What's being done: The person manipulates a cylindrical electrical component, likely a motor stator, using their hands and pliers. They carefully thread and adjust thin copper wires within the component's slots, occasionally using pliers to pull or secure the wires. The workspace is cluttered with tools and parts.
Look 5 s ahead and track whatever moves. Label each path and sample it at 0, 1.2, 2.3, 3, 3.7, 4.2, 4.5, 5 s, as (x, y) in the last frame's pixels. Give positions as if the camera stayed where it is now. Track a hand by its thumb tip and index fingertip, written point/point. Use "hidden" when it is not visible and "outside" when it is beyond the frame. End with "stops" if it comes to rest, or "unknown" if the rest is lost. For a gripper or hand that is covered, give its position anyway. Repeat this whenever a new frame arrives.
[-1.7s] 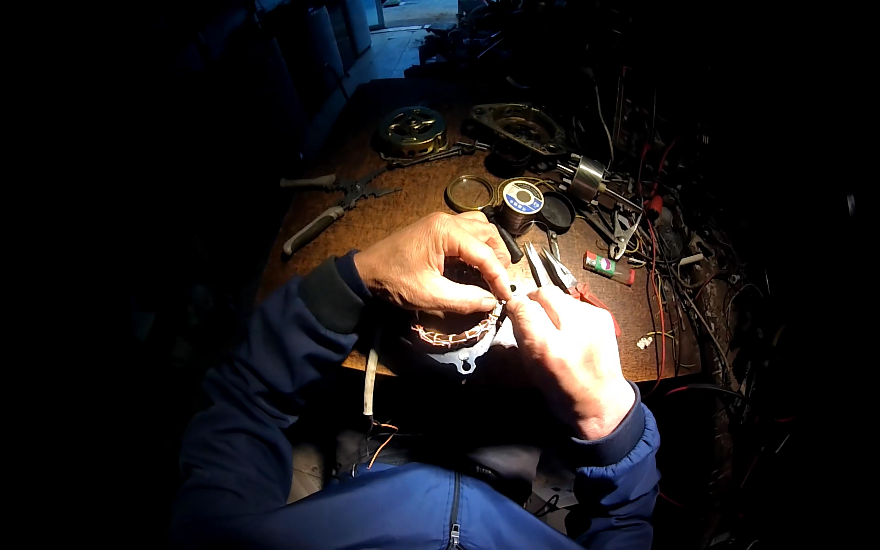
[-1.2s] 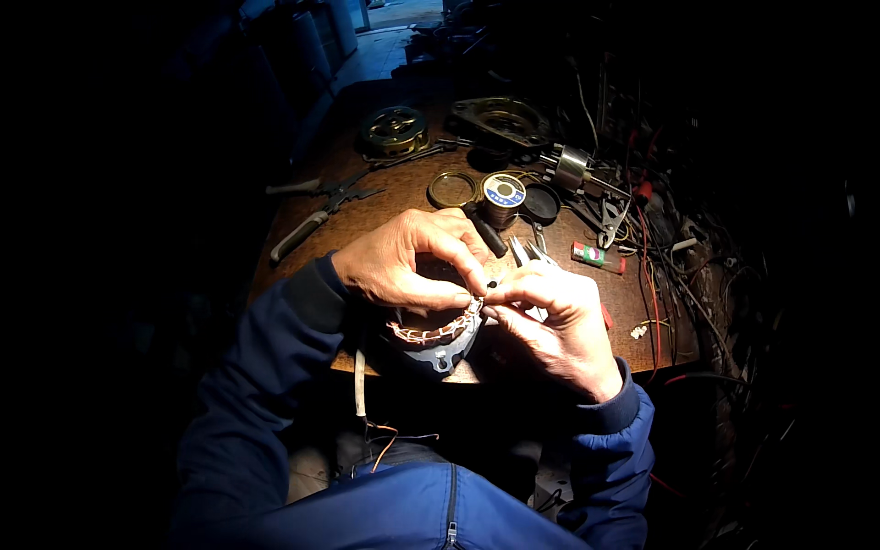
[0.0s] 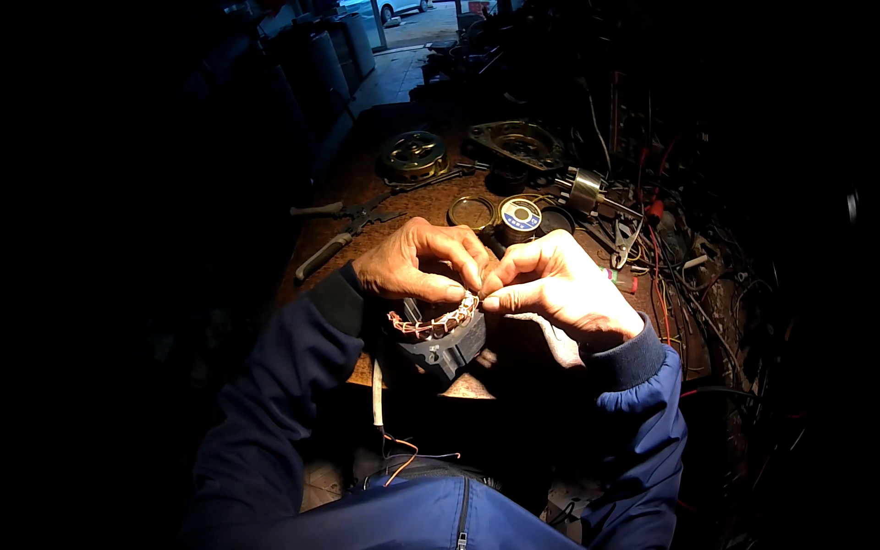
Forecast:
right hand: (487, 303)/(482, 296) (482, 304)/(484, 299) (491, 313)/(496, 299) (478, 311)/(489, 307) (484, 310)/(484, 307) (493, 314)/(492, 299) (502, 311)/(501, 302) (520, 313)/(519, 294)

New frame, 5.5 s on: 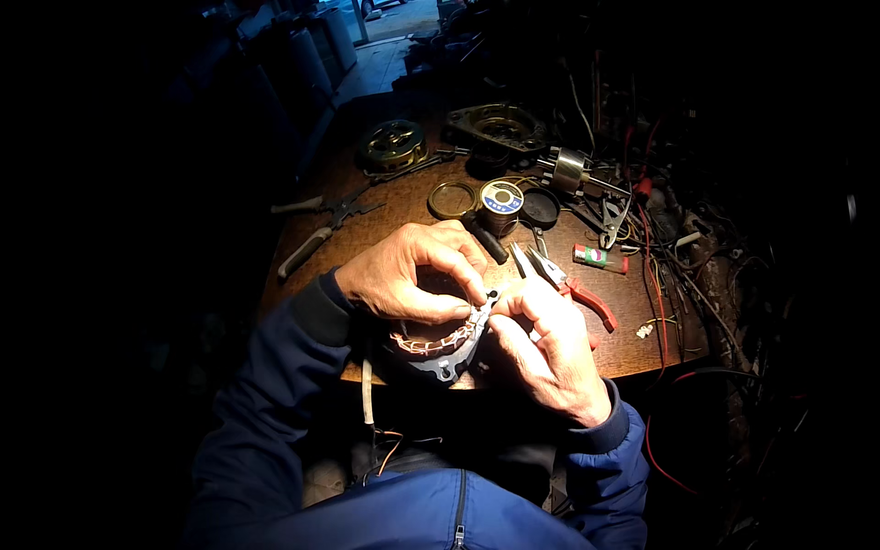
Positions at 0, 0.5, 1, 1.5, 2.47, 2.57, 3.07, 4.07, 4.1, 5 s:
motor stator with copper windings: (437, 334) (443, 337) (441, 337) (441, 337) (442, 338) (442, 339) (451, 319) (447, 330) (448, 331) (467, 308)
left hand: (462, 317)/(482, 303) (462, 324)/(486, 308) (459, 325)/(484, 309) (459, 325)/(484, 309) (464, 322)/(488, 308) (466, 322)/(485, 309) (464, 324)/(488, 312) (445, 378)/(455, 287) (451, 378)/(451, 286) (457, 233)/(472, 234)
right hand: (493, 322)/(497, 317) (498, 340)/(493, 336) (499, 345)/(494, 336) (526, 338)/(514, 348) (535, 330)/(531, 351) (530, 332)/(528, 351) (407, 370)/(417, 383) (519, 382)/(512, 376) (538, 375)/(526, 370) (567, 335)/(560, 345)

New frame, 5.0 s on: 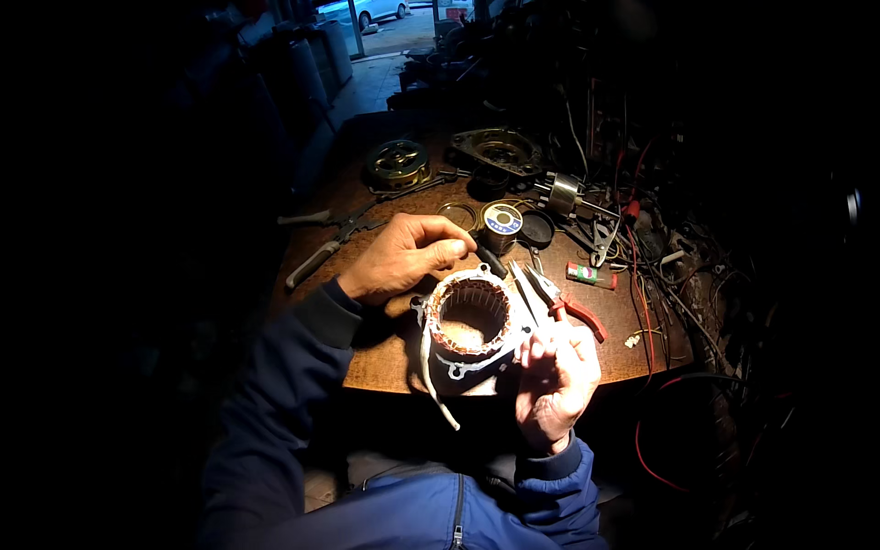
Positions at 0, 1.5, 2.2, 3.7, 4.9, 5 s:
left hand: (463, 250)/(475, 251) (475, 278)/(480, 267) (461, 294)/(478, 268) (486, 274)/(486, 271) (486, 299)/(501, 275) (487, 298)/(500, 274)

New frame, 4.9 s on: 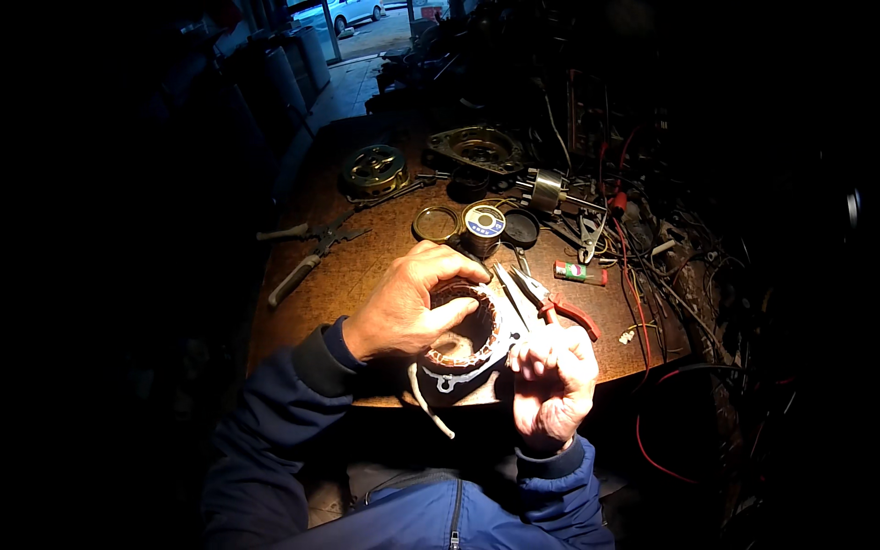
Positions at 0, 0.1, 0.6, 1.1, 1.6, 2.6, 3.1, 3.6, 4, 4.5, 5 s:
motor stator with copper windings: (459, 331) (459, 331) (465, 333) (473, 335) (467, 326) (446, 305) stops
thin white lacing string: hidden hidden hidden hidden hidden (435, 357) (411, 306) (413, 311) (415, 310) (402, 286) (390, 289)
left hand: (472, 306)/(485, 280) (472, 305)/(484, 279) (477, 309)/(490, 285) (486, 308)/(501, 281) (464, 386)/(464, 351) (458, 338)/(465, 324) (441, 317)/(443, 329) (446, 323)/(448, 331) (446, 322)/(447, 332) (420, 316)/(432, 332) (424, 318)/(433, 334)
right hand: (565, 350)/(556, 359) (567, 349)/(556, 355) (553, 354)/(540, 347) (548, 358)/(536, 356) (528, 371)/(518, 372) (401, 416)/(406, 408) (493, 343)/(502, 326) (483, 326)/(488, 320) (487, 333)/(493, 330) (490, 333)/(496, 330) (494, 326)/(496, 323)

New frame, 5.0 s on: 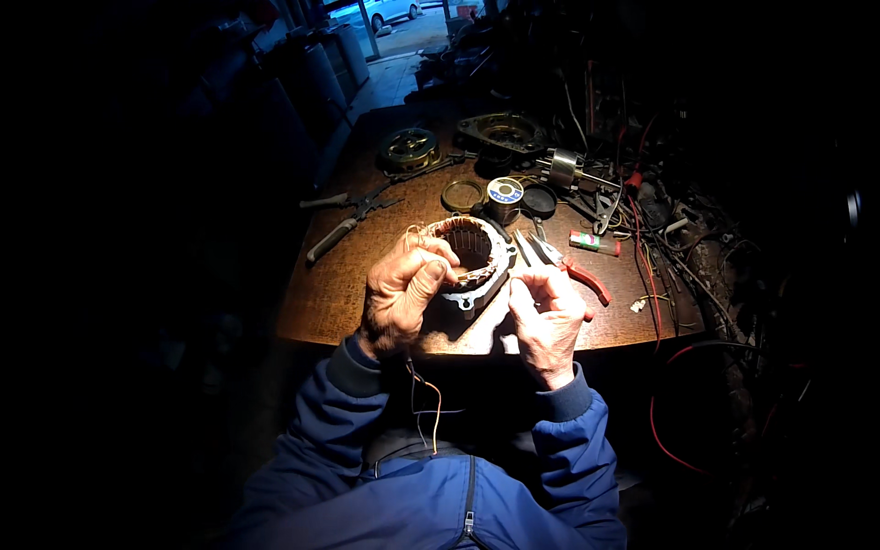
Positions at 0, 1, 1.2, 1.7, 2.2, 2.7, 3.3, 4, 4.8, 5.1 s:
thin white lacing string: (414, 236) (426, 258) (424, 259) (436, 266) (476, 298) (498, 311) (496, 313) (490, 309) (452, 297) (444, 301)
left hand: (442, 262)/(451, 281) (451, 283)/(450, 298) (448, 279)/(447, 299) (456, 290)/(454, 304) (481, 322)/(472, 317) (485, 335)/(483, 320) (485, 335)/(483, 321) (483, 333)/(480, 315) (465, 306)/(455, 307) (458, 311)/(446, 319)
right hand: (509, 285)/(512, 283) (502, 295)/(504, 292) (500, 295)/(504, 291) (506, 300)/(509, 294) (527, 303)/(529, 296) (543, 268)/(542, 258) (532, 278)/(521, 247) (522, 273)/(510, 245) (498, 499)/(500, 485) (495, 428)/(487, 401)

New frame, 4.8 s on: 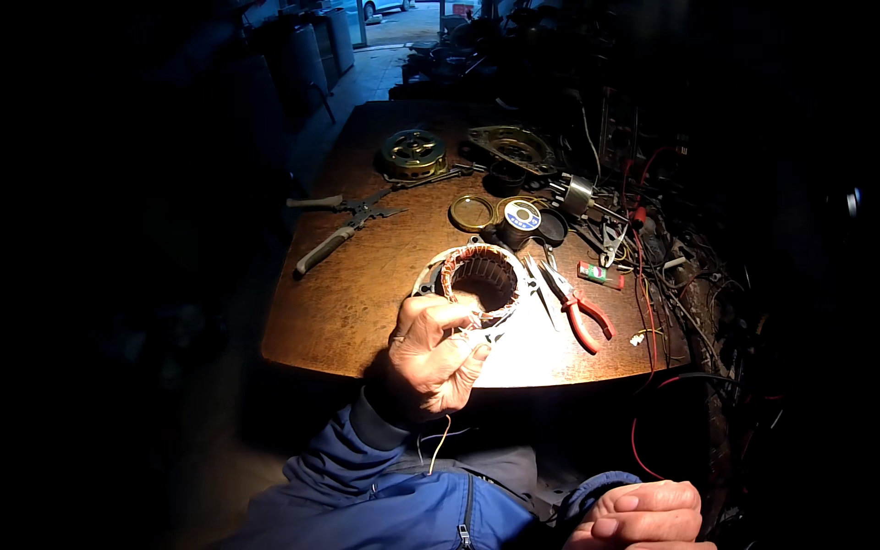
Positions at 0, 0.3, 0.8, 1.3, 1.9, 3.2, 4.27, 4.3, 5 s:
metal tweezers: (542, 291) (542, 291) (542, 291) (542, 291) (542, 291) (542, 291) (519, 341) (518, 341) (499, 341)
thin white lacing string: (470, 330) (461, 333) (465, 367) (467, 380) (507, 386) (484, 313) (485, 303) stops
left hand: (484, 340)/(473, 341) (476, 345)/(463, 353) (484, 370)/(476, 363) (431, 354)/(433, 337) (477, 354)/(480, 347) (466, 309)/(454, 329) stops
right hand: (569, 540)/(595, 534) (545, 474)/(555, 459) (479, 356)/(476, 332) (476, 374)/(480, 360) (506, 392)/(520, 373) (576, 327)/(582, 317) (506, 363)/(520, 349) (505, 363)/(520, 348) (499, 363)/(500, 355)

